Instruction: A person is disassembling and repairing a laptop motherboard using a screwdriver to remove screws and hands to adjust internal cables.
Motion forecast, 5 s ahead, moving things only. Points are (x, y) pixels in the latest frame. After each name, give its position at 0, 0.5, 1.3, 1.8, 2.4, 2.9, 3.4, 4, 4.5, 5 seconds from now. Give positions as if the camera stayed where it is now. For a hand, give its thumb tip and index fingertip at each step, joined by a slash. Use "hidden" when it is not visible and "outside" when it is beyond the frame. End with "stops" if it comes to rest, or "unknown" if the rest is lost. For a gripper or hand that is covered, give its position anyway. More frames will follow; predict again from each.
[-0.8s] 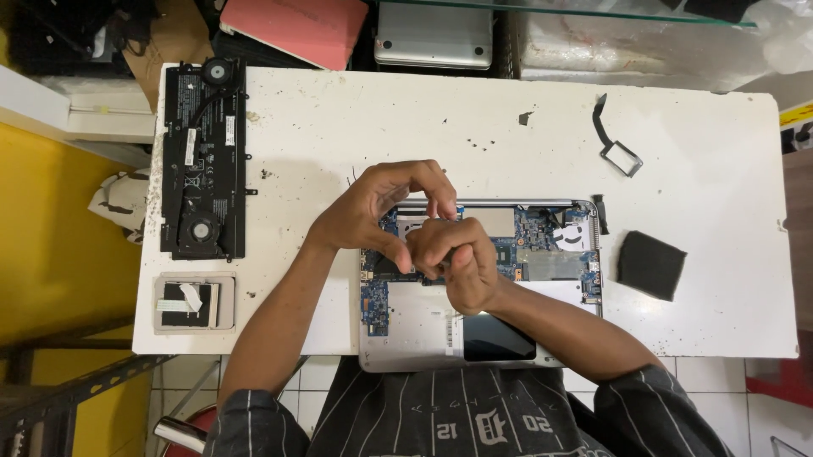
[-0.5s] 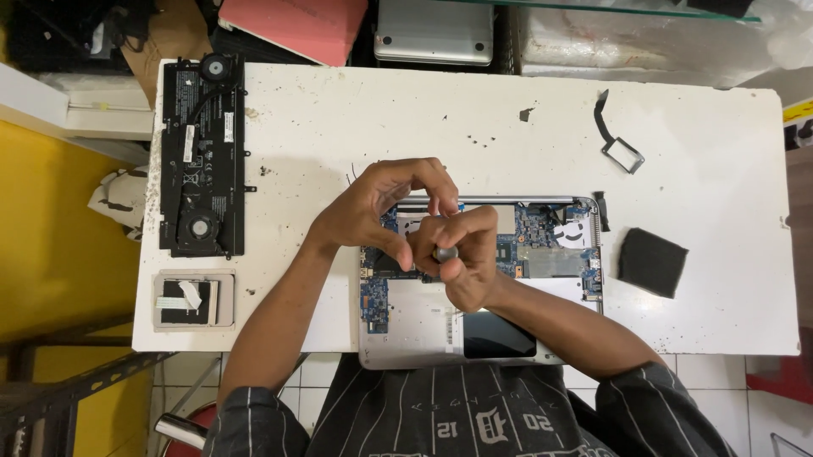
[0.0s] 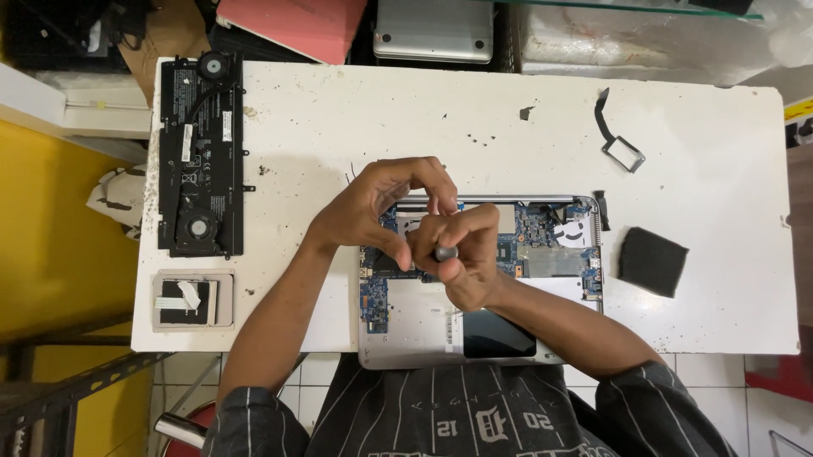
yellow and black screwdriver: (443, 253) (442, 255) (439, 252) (441, 255) (439, 252) (439, 249) (438, 254) (434, 245) (447, 229) (471, 225)
left hand: (408, 274)/(452, 205) (405, 277)/(450, 206) (404, 279)/(449, 204) (404, 278)/(450, 205) (404, 278)/(449, 206) (406, 279)/(449, 205) (403, 276)/(448, 204) (390, 256)/(442, 199) (431, 183)/(426, 192) (404, 254)/(415, 240)
right hand: (455, 267)/(447, 242) (464, 257)/(441, 245) (459, 253)/(437, 241) (466, 241)/(428, 249) (460, 264)/(431, 241) (453, 258)/(439, 237) (458, 235)/(421, 256) (459, 249)/(429, 232) (474, 234)/(454, 210) (513, 197)/(466, 213)

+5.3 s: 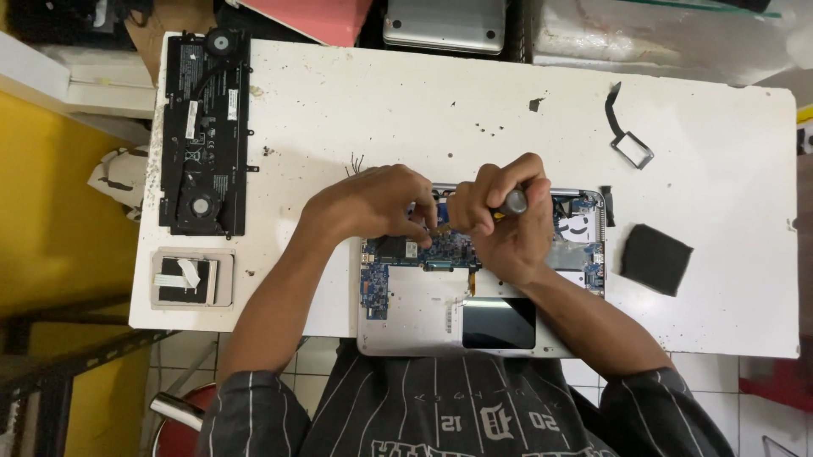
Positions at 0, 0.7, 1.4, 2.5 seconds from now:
yellow and black screwdriver: (498, 211) (568, 167) (563, 175) (561, 175)
left hand: (422, 247)/(432, 236) (440, 187)/(437, 188) (461, 135)/(472, 124) (465, 141)/(455, 141)
right hand: (549, 184)/(500, 197) (678, 129)/(622, 133) (641, 109)/(607, 117) (632, 117)/(600, 124)

